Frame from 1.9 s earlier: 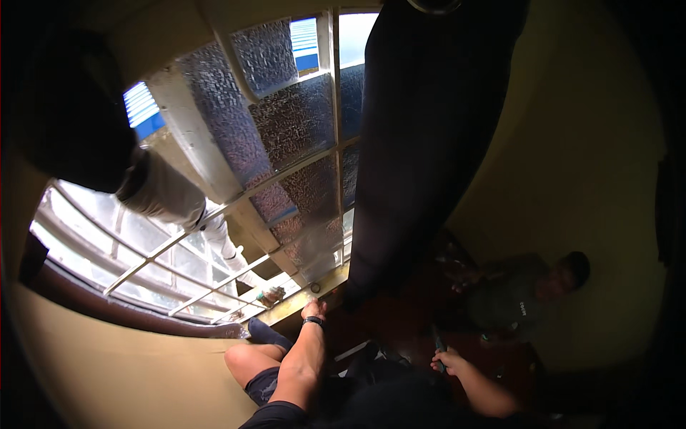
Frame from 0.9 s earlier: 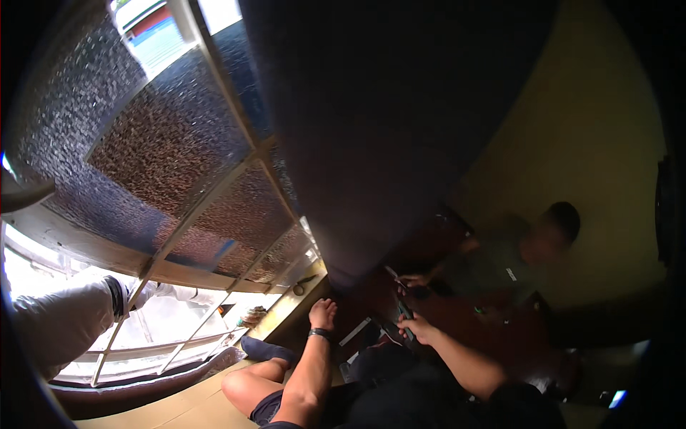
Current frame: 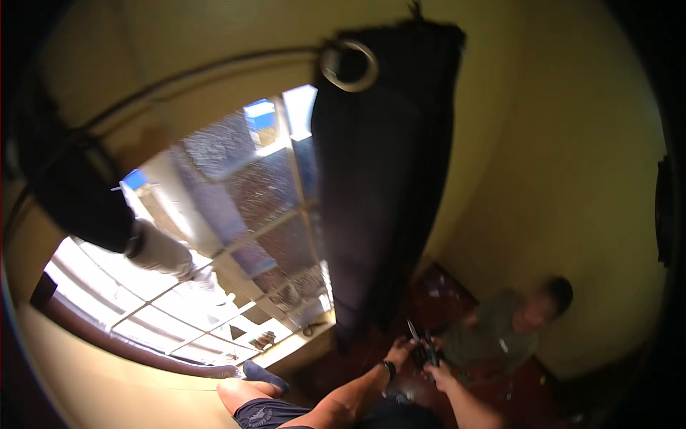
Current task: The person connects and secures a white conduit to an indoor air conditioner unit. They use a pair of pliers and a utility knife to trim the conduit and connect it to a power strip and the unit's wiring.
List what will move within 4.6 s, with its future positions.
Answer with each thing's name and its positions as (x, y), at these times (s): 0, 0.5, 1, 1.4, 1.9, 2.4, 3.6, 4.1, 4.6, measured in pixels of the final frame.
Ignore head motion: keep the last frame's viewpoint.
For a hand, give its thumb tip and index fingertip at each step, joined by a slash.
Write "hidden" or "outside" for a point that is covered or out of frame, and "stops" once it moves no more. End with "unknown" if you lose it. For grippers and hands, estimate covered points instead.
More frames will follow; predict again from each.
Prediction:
black-handled scissors: (416, 340) (422, 314) (337, 278) (121, 23) outside hidden hidden hidden hidden
dark-handled pliers: (431, 353) (438, 340) (443, 329) hidden hidden hidden hidden hidden hidden
green utility knife: hidden hidden hidden hidden hidden hidden (459, 345) (470, 318) (450, 341)
white electrical cable: hidden (156, 25) (156, 25) (156, 25) outside hidden hidden hidden hidden
left hand: (415, 338)/(407, 338) (429, 314)/(422, 314) (356, 288)/(348, 291) (149, 35)/(109, 28) outside unknown
right hand: (423, 367)/(427, 364) (431, 351)/(439, 341) (438, 345)/(448, 333) (471, 333)/(476, 323) (468, 336)/(490, 315) (463, 324)/(484, 306) (460, 336)/(469, 331) (463, 317)/(483, 308) (449, 339)/(455, 331)

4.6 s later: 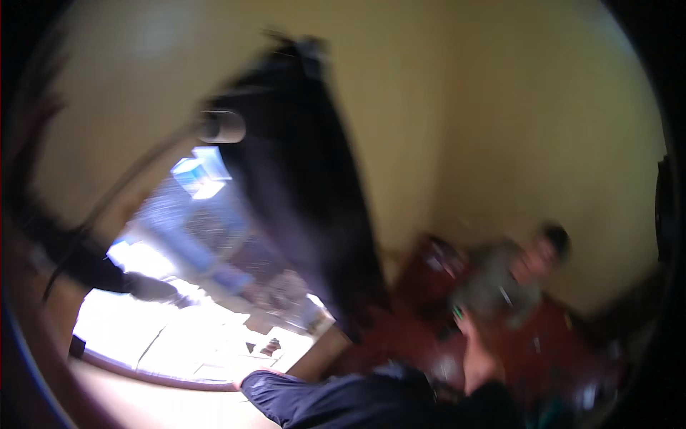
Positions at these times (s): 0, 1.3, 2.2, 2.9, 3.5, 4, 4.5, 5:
black-handled scissors: hidden (82, 64) (88, 35) (90, 31) stops
green utility knife: (460, 316) (176, 93) (156, 65) (143, 63) (136, 63) (136, 71) (143, 86) (150, 105)
right hand: (458, 314)/(464, 306) (175, 82)/(167, 76) (153, 68)/(155, 36) (142, 71)/(137, 38) (137, 71)/(133, 42) (139, 83)/(135, 50) (148, 97)/(142, 64) (158, 120)/(150, 83)

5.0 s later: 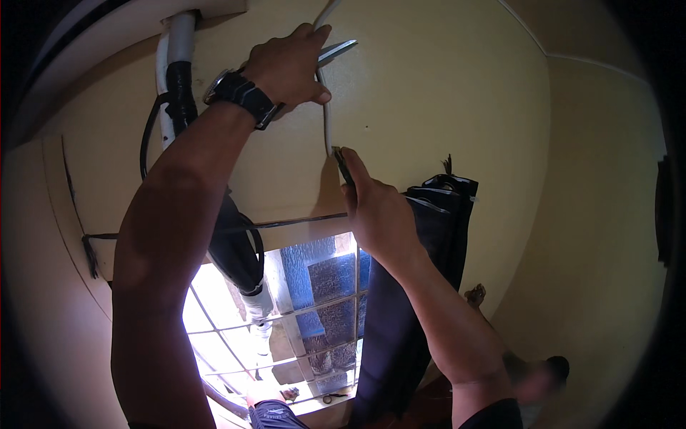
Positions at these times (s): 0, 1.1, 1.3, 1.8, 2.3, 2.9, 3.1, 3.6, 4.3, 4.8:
black-handled scissors: (308, 61) (309, 86) (312, 114) (285, 320) (329, 318) (319, 331) (295, 346) (287, 355) (287, 344) (279, 352)
dark-handled pliers: hidden hidden hidden hidden hidden hidden hidden hidden (485, 341) (370, 416)
green utility knife: (345, 172) (472, 349) (474, 393) (485, 423) (484, 427) hidden hidden hidden hidden hidden
white electrical cable: (317, 25) (329, 50) (320, 76) (295, 180) (311, 161) (301, 170) (286, 191) (258, 213) (275, 178) (270, 190)
left hand: (320, 94)/(324, 31) (319, 108)/(318, 78) (309, 142)/(320, 125) (302, 281)/(292, 258) (344, 261)/(340, 261) (324, 294)/(339, 298) (297, 306)/(312, 301) (287, 313)/(295, 307) (295, 307)/(307, 302) (288, 307)/(297, 310)
right hand: (348, 187)/(351, 154) (460, 358)/(471, 337) (469, 399)/(478, 386) (483, 419)/(482, 421) (480, 427)/(488, 420) (474, 345)/(477, 322) (475, 354)/(476, 333) (473, 341)/(481, 319) (474, 342)/(478, 338) outside/(360, 410)

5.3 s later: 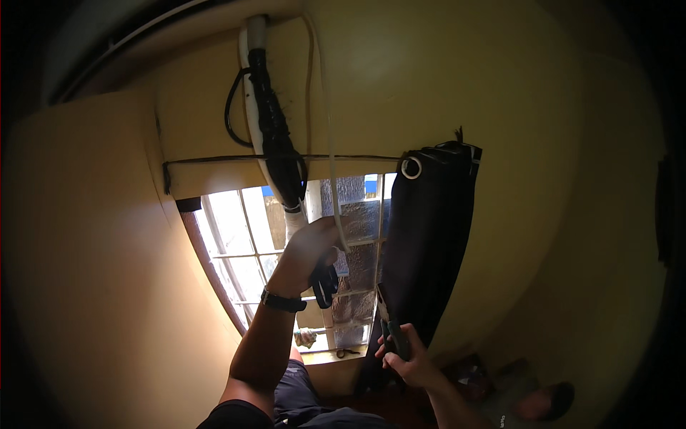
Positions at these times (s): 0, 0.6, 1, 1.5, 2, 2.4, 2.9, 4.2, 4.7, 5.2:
black-handled scissors: (322, 268) (315, 270) (304, 268) (292, 268) (294, 274) (291, 270) (283, 274) (291, 273) stops
dark-handled pliers: (390, 325) (376, 284) (362, 287) (351, 286) (347, 286) (331, 298) (333, 289) (341, 286) stops
white electrical cable: (329, 134) (325, 130) (318, 123) (305, 127) (310, 123) (311, 124) (304, 122) (310, 125) stops
left hand: (338, 232)/(346, 225) (330, 232)/(342, 230) (318, 232)/(331, 231) (306, 230)/(319, 232) (314, 239)/(319, 239) (309, 239)/(317, 246) (299, 240)/(306, 246) (308, 241)/(311, 248) stops
right hand: (386, 356)/(389, 333) (384, 317)/(377, 293) (372, 318)/(362, 299) (366, 317)/(355, 295) (361, 321)/(351, 300) (337, 338)/(327, 318) (350, 329)/(342, 304) (362, 320)/(352, 298) (364, 322)/(356, 301) (362, 317)/(349, 295)

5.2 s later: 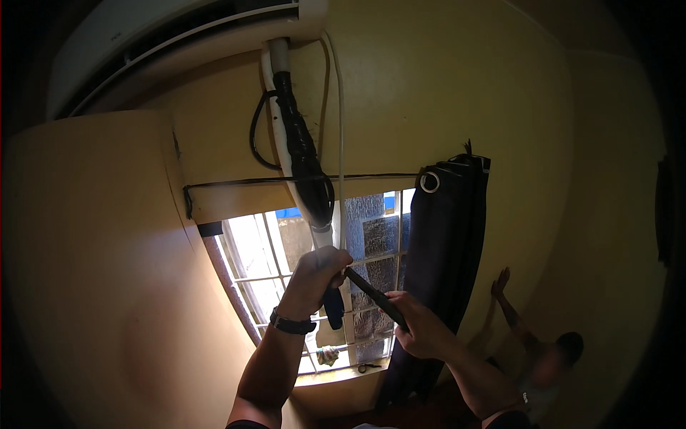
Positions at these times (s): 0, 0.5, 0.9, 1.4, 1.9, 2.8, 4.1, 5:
dark-handled pliers: (376, 296) (377, 296) (373, 296) (377, 295) (375, 300) (373, 310) (392, 291) (384, 294)
white electrical cable: (342, 145) (350, 146) (344, 146) (350, 145) (361, 141) (352, 149) (380, 143) (370, 144)
left hand: (347, 256)/(348, 263) (351, 256)/(350, 265) (344, 254)/(346, 264) (352, 259)/(350, 267) (349, 263)/(351, 270) (357, 255)/(367, 253) (357, 268)/(358, 260) (351, 266)/(349, 270)
right hand: (399, 325)/(386, 305) (398, 326)/(387, 310) (394, 327)/(385, 308) (398, 325)/(388, 310) (388, 338)/(379, 326) (382, 350)/(366, 332) (413, 325)/(400, 304) (402, 325)/(394, 310)

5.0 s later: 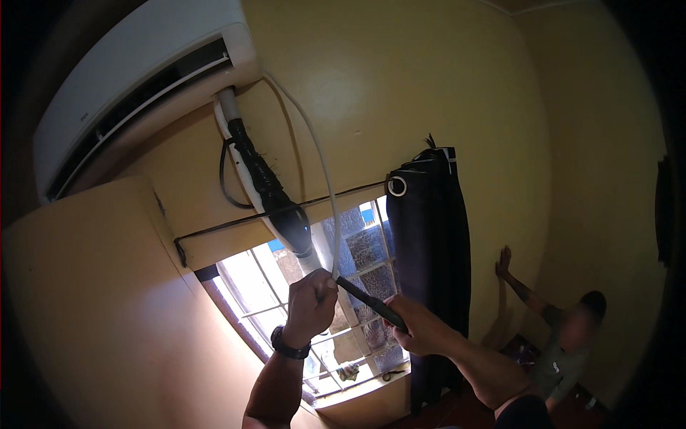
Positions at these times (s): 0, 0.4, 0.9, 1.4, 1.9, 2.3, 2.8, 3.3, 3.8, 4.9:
black-handled scissors: hidden (336, 311) (337, 294) (334, 294) (330, 298) (317, 297) (333, 269) (323, 268) (346, 271) (357, 275)
dark-handled pliers: (372, 302) (375, 314) (380, 309) (391, 287) (376, 276) (368, 262) (371, 252) (374, 262) (377, 260) (383, 273)
white electrical cable: (324, 166) (322, 170) (322, 170) (306, 175) (312, 169) (314, 158) (302, 148) (300, 155) (314, 149) (316, 149)
left hand: (331, 282)/(331, 287) (335, 274)/(338, 296) (338, 256)/(354, 254) (326, 254)/(342, 262) (330, 252)/(341, 247) (303, 250)/(331, 239) (328, 232)/(335, 226) (327, 236)/(337, 230) (329, 234)/(347, 220) (342, 234)/(364, 229)
right hand: (397, 328)/(385, 315) (392, 347)/(384, 335) (397, 343)/(390, 332) (416, 300)/(409, 289) (407, 277)/(400, 271) (394, 275)/(392, 266) (396, 282)/(386, 258) (399, 298)/(391, 277) (401, 300)/(391, 278) (399, 321)/(392, 306)

